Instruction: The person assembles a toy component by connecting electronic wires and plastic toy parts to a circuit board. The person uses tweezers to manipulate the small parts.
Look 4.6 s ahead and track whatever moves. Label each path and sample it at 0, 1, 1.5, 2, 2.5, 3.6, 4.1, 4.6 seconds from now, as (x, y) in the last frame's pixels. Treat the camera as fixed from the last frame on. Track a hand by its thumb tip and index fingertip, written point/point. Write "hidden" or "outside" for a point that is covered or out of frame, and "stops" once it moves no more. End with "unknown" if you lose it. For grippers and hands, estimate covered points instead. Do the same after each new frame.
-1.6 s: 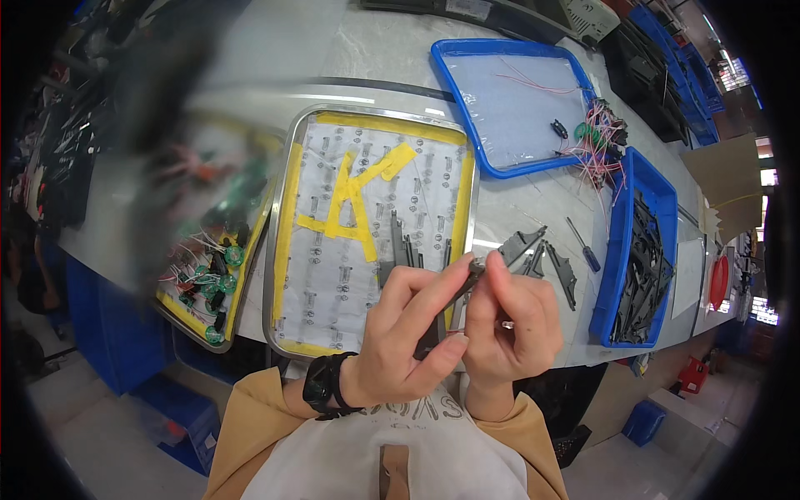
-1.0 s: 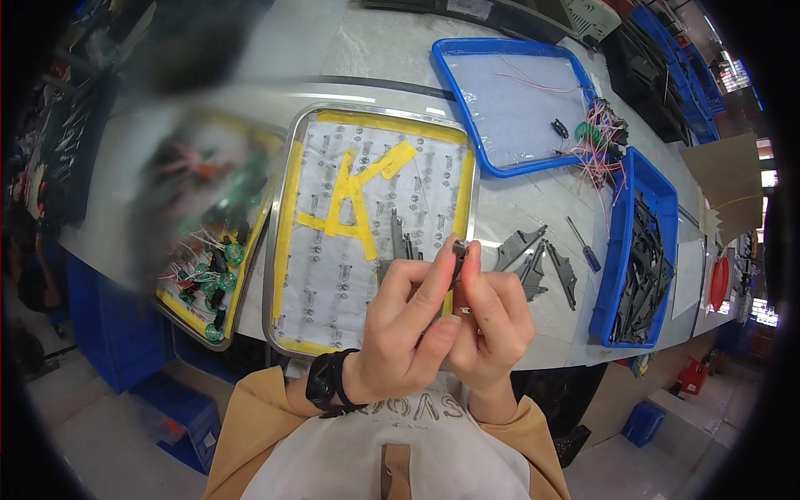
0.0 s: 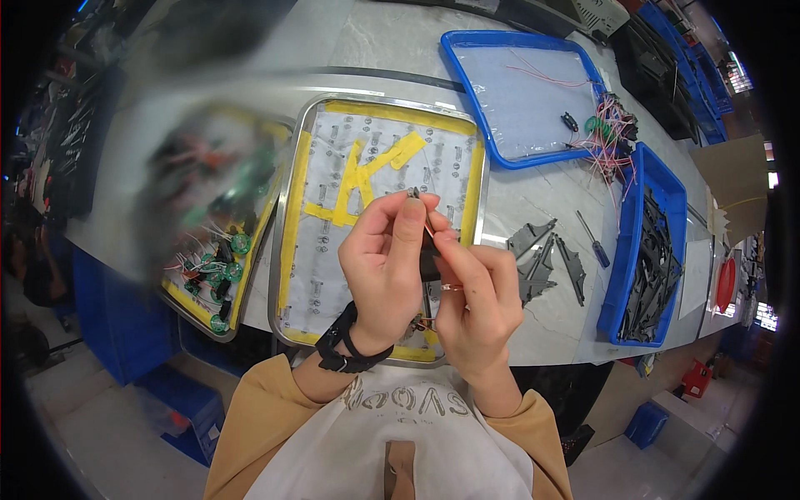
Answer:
gray plastic toy frame with wired circuit board: (428, 250) (430, 219) (421, 233) (406, 244) (404, 272) (419, 229) (419, 241) (369, 187)
left hand: (415, 205)/(434, 205) (423, 194)/(422, 177) (409, 218)/(402, 193) (380, 217)/(373, 194) (416, 290)/(395, 250) (376, 225)/(370, 186) (386, 236)/(384, 205) (324, 191)/(314, 171)
right hand: (465, 272)/(447, 240) (435, 244)/(442, 228) (436, 239)/(447, 247) (428, 253)/(437, 259) (430, 267)/(423, 269) (422, 231)/(418, 235) (416, 247)/(417, 236) (394, 248)/(393, 239)

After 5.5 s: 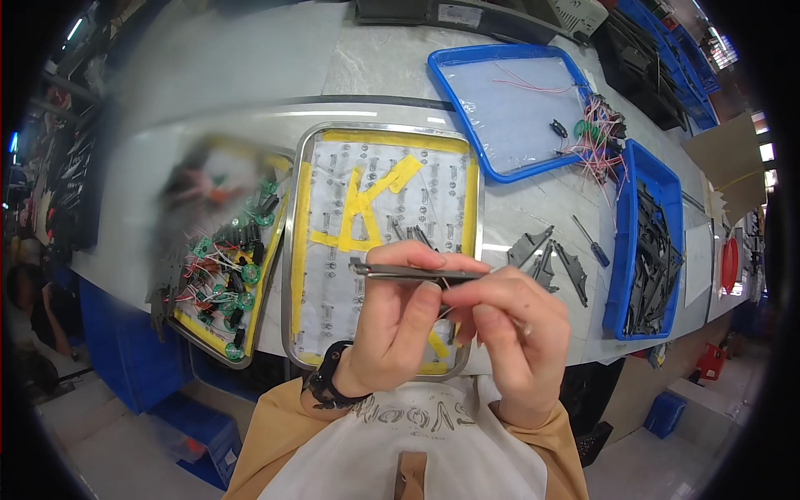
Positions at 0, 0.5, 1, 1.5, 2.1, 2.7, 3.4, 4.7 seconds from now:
gray plastic toy frame with wired circuit board: (419, 276) (416, 274) (402, 278) (404, 292) (404, 288) (405, 303) (425, 318) (423, 316)
left hand: (433, 293)/(434, 251) (442, 294)/(434, 256) (423, 286)/(407, 251) (426, 300)/(404, 262) (423, 295)/(410, 257) (422, 311)/(411, 275) (456, 332)/(452, 298) (453, 326)/(447, 298)
right hand: (474, 308)/(461, 291) (495, 287)/(513, 276) (504, 289)/(515, 278) (512, 285)/(506, 271) (508, 296)/(512, 281) (482, 316)/(505, 302) (483, 324)/(500, 314) (479, 325)/(486, 320)

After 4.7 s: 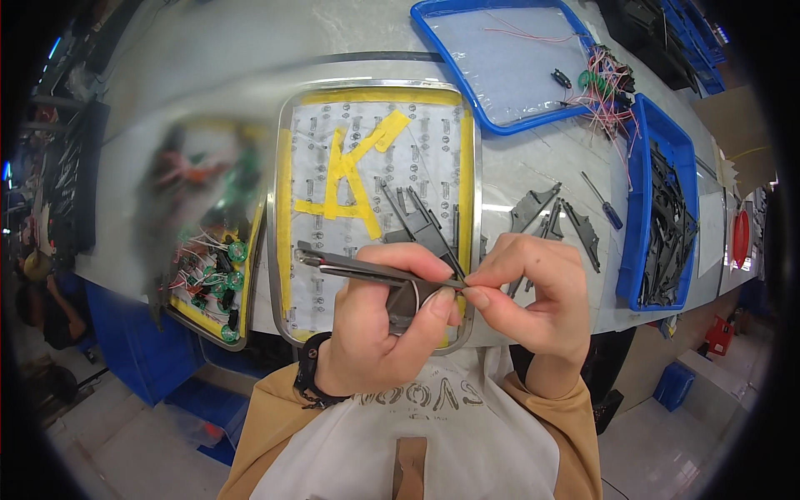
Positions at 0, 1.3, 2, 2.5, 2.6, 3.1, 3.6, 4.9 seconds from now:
gray plastic toy frame with wired circuit board: (406, 287) (391, 267) (428, 252) (361, 253) (416, 255) (439, 322) (444, 328) (436, 289)
gray plastic toy cover plate: hidden hidden hidden (539, 252) (625, 256) (477, 300) (475, 292) (459, 256)
left hand: (441, 299)/(432, 265) (424, 280)/(406, 239) (432, 304)/(452, 267) (357, 301)/(370, 314) (392, 300)/(390, 322) (426, 336)/(421, 356) (455, 356)/(443, 348) (461, 301)/(457, 283)
right hand: (475, 296)/(483, 290) (479, 269)/(491, 272) (511, 248)/(497, 239) (544, 261)/(559, 244) (604, 266)/(615, 255) (498, 348)/(469, 356) (467, 364)/(491, 276) (460, 276)/(478, 206)

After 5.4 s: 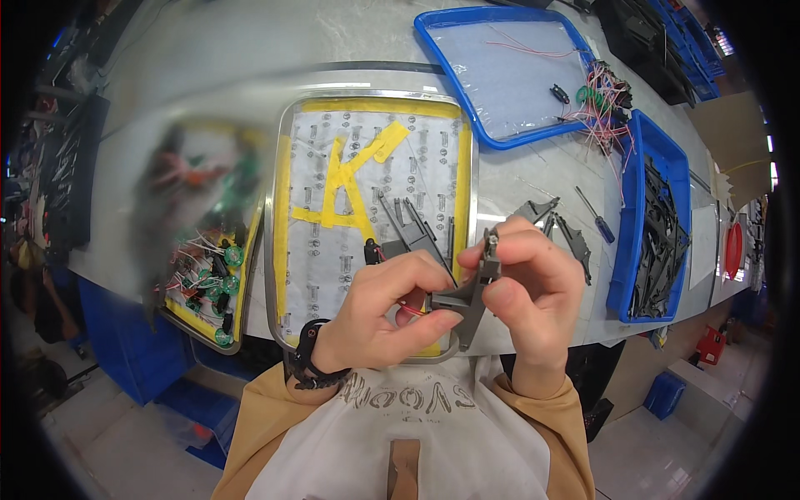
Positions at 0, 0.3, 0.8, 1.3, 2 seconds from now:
gray plastic toy frame with wired circuit board: (460, 299) (468, 299) (452, 314) (411, 264) (387, 241)
gray plastic toy cover plate: (481, 285) (488, 286) (477, 311) (420, 254) (390, 227)
left hand: (452, 322)/(445, 299) (459, 310)/(454, 289) (465, 326)/(471, 292) (436, 285)/(425, 267) (403, 234)/(405, 224)
right hand: (476, 300)/(475, 261) (481, 283)/(490, 262) (458, 327)/(474, 289) (445, 294)/(452, 234) (438, 294)/(420, 285)

